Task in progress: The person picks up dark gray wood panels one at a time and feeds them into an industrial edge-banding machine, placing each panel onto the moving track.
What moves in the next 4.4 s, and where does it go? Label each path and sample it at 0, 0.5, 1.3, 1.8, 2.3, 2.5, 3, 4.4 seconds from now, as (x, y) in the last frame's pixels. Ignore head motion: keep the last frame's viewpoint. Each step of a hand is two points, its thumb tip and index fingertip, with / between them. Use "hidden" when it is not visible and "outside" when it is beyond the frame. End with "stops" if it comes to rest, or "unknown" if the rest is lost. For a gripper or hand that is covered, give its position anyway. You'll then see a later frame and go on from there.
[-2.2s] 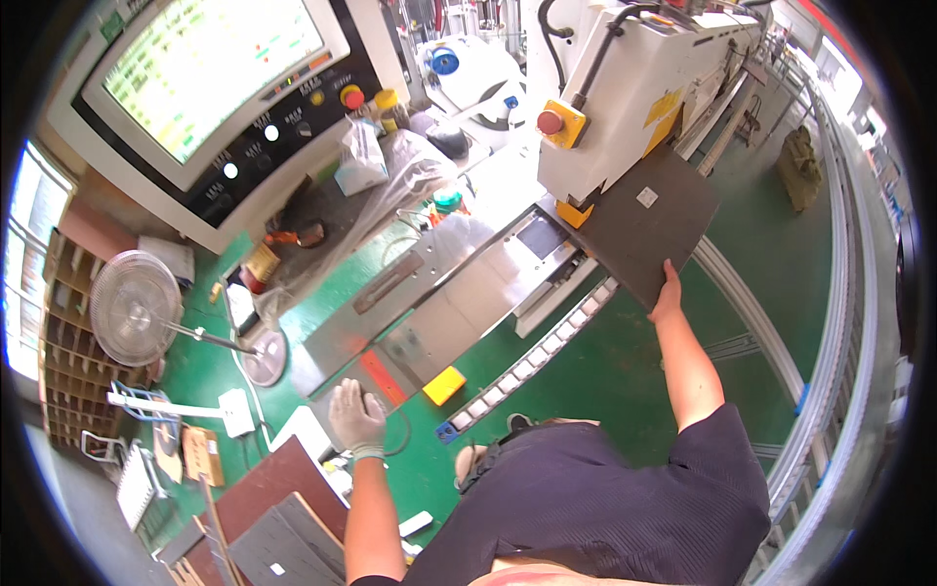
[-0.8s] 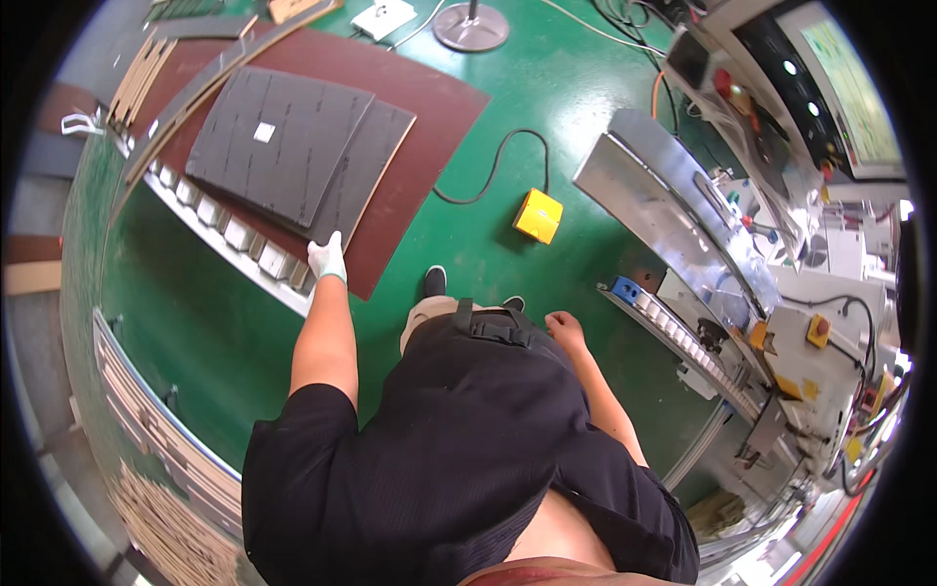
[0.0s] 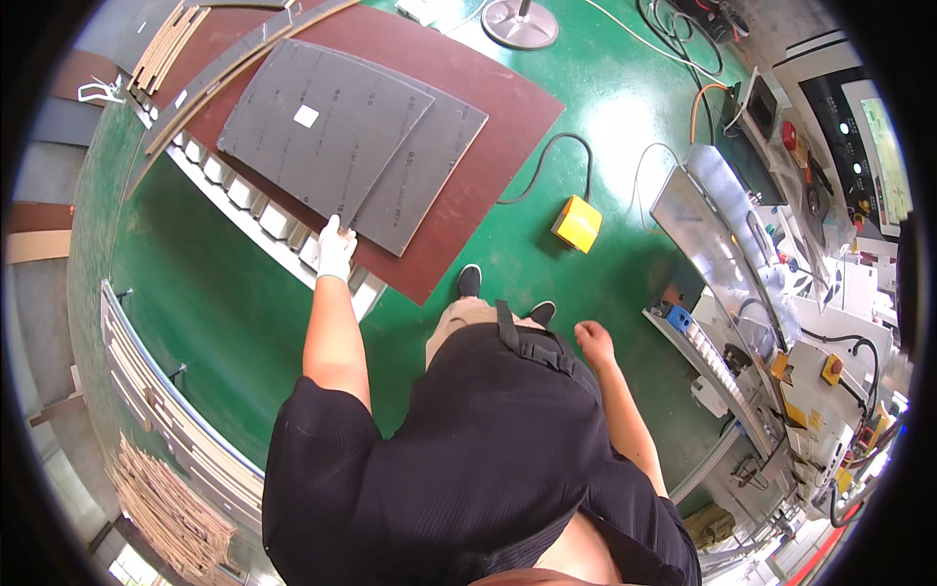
dark gray wood panel: (325, 127) (339, 168) (359, 257) (551, 178) (694, 347) (690, 349) (715, 325) (756, 383)
left hand: (336, 215)/(340, 224) (371, 263)/(373, 272) (322, 321)/(344, 316) (383, 215)/(388, 209) (628, 263)/(646, 242) (629, 237)/(633, 229) (466, 230)/(466, 234) (664, 239)/(696, 215)
right hand: (576, 323)/(576, 324) (574, 331)/(575, 333) (456, 241)/(465, 241) (566, 306)/(556, 296) (642, 381)/(627, 358) (643, 386)/(629, 359) (678, 359)/(669, 343) (717, 406)/(712, 393)

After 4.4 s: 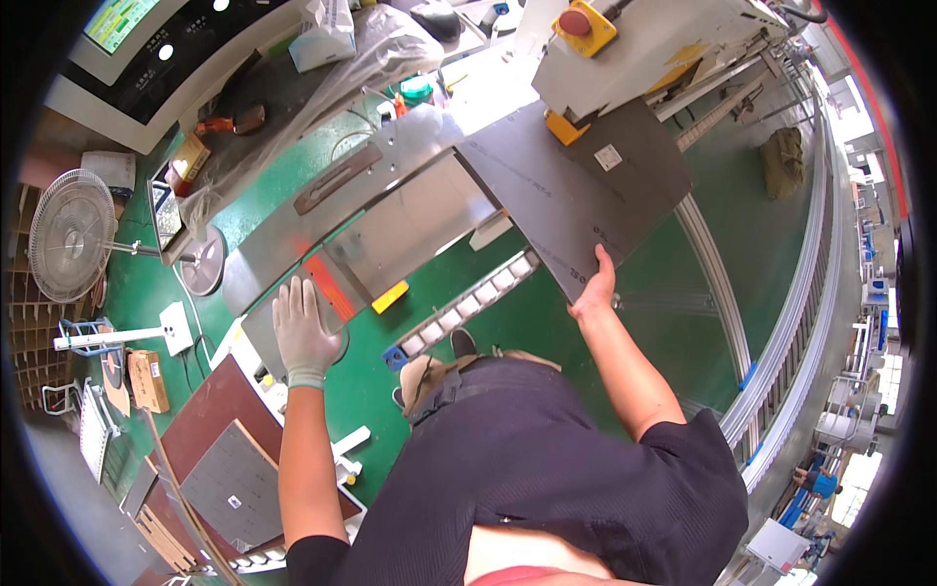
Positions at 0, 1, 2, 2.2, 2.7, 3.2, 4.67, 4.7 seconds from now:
dark gray wood panel: (583, 183) (674, 139) hidden hidden hidden hidden hidden hidden
long dark gray wood panel with peeling film: (239, 491) (239, 491) (269, 501) (280, 496) (291, 498) (280, 488) (568, 518) (570, 520)
left hand: (330, 325)/(305, 282) (342, 402)/(309, 382) (382, 503)/(349, 498) (370, 530)/(350, 536) (339, 536)/(350, 522) (291, 527)/(301, 512) (407, 526)/(403, 508) (412, 528)/(408, 509)
right hand: (599, 245)/(581, 241) (492, 336)/(493, 335) (401, 422)/(407, 414) (343, 420)/(342, 402) (347, 442)/(360, 433) (372, 472)/(386, 449) (660, 529)/(656, 517) (661, 530)/(658, 518)

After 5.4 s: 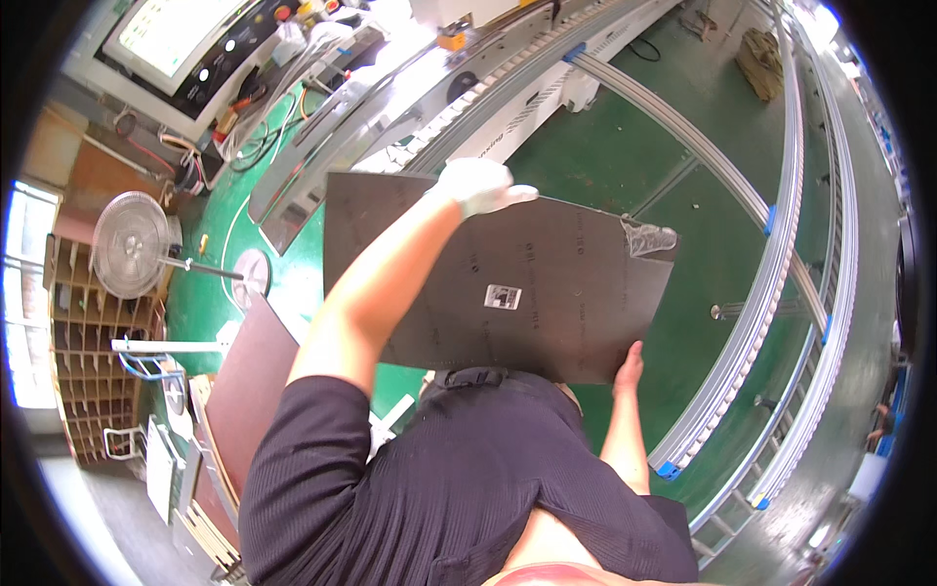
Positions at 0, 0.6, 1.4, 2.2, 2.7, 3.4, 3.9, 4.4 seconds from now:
long dark gray wood panel with peeling film: (495, 286) (426, 216) (303, 113) (351, 32) outside (533, 15) outside outside
left hand: (532, 196)/(491, 195) (497, 183)/(478, 176) (336, 170)/(327, 159) (382, 136)/(367, 119) (402, 104)/(386, 90) (406, 104)/(393, 95) (407, 102)/(395, 94) (390, 120)/(384, 117)
right hand: (639, 342)/(625, 340) (558, 343)/(544, 351) (574, 323)/(597, 310) (591, 251)/(626, 262) (633, 195)/(659, 208) (667, 134)/(686, 142) (495, 202)/(495, 187) (581, 253)/(585, 259)

